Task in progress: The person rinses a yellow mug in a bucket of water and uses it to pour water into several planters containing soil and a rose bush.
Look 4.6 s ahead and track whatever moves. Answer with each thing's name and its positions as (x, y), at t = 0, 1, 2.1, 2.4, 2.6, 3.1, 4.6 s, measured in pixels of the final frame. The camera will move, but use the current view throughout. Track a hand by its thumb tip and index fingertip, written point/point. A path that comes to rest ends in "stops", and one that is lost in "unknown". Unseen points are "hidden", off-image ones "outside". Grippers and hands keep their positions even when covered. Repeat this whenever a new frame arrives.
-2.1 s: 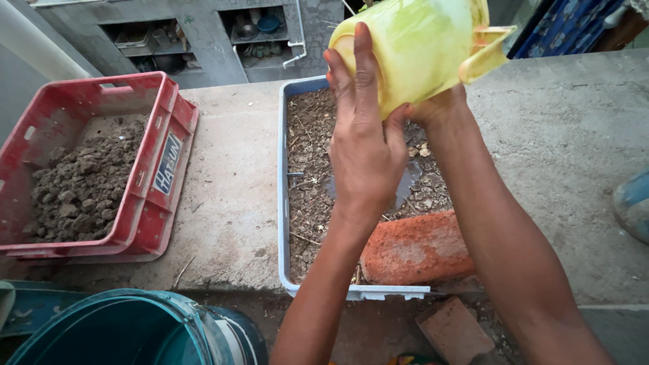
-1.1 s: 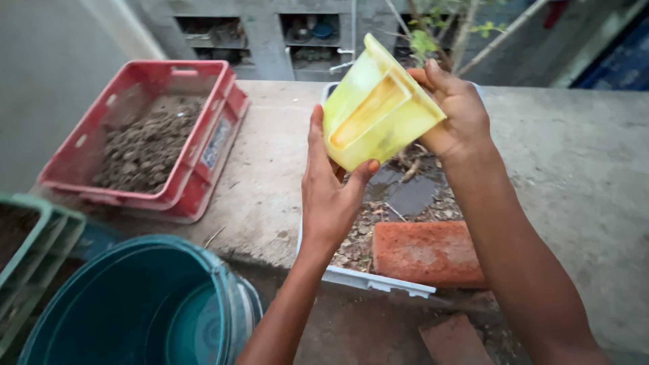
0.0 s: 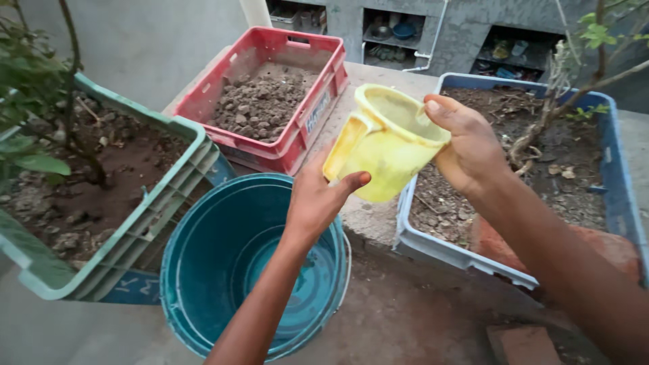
yellow plastic mug: (387, 142) (244, 231) (271, 276) (270, 290) (281, 298) (281, 296) (288, 299)
left hand: (369, 176)/(347, 141) (213, 246)/(210, 198) (252, 277)/(254, 269) (262, 272)/(268, 263) (270, 276)/(287, 269) (266, 276)/(271, 270) (269, 286)/(278, 281)
right hand: (433, 103)/(420, 100) (267, 210)/(285, 186) (275, 278)/(275, 271) (277, 270)/(278, 266) (276, 277)/(279, 268) (285, 290)/(285, 275) (287, 289)/(288, 277)

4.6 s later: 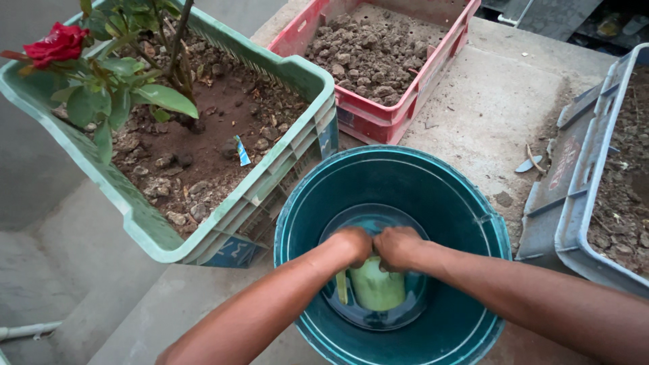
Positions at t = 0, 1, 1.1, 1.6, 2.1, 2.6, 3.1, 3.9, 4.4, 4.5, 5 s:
yellow plastic mug: (377, 280) (388, 272) (389, 270) (391, 240) (445, 200) outside outside outside outside outside outside
left hand: (353, 261)/(359, 257) (354, 248)/(356, 245) (355, 246)/(356, 244) (361, 250)/(358, 249) (353, 211)/(351, 178) (537, 229)/(519, 195) outside outside outside outside outside
right hand: (384, 270)/(383, 257) (395, 262)/(396, 254) (396, 260)/(399, 251) (403, 253)/(407, 243) (489, 236)/(492, 214) outside outside outside outside outside outside

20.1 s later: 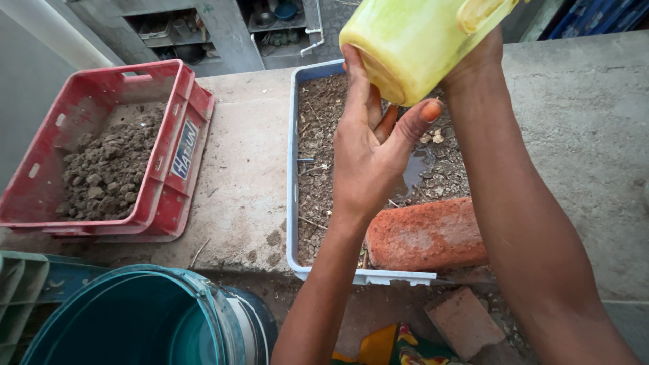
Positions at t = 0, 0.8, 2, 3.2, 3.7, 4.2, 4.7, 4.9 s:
left hand: (432, 109)/(347, 49) (436, 103)/(348, 45) (435, 105)/(346, 43) (435, 103)/(347, 45) (439, 103)/(348, 41) (438, 103)/(349, 42) (444, 99)/(349, 45) (439, 105)/(349, 43)
right hand: outside outside outside outside outside outside/(392, 2) outside/(392, 8) outside/(393, 11)

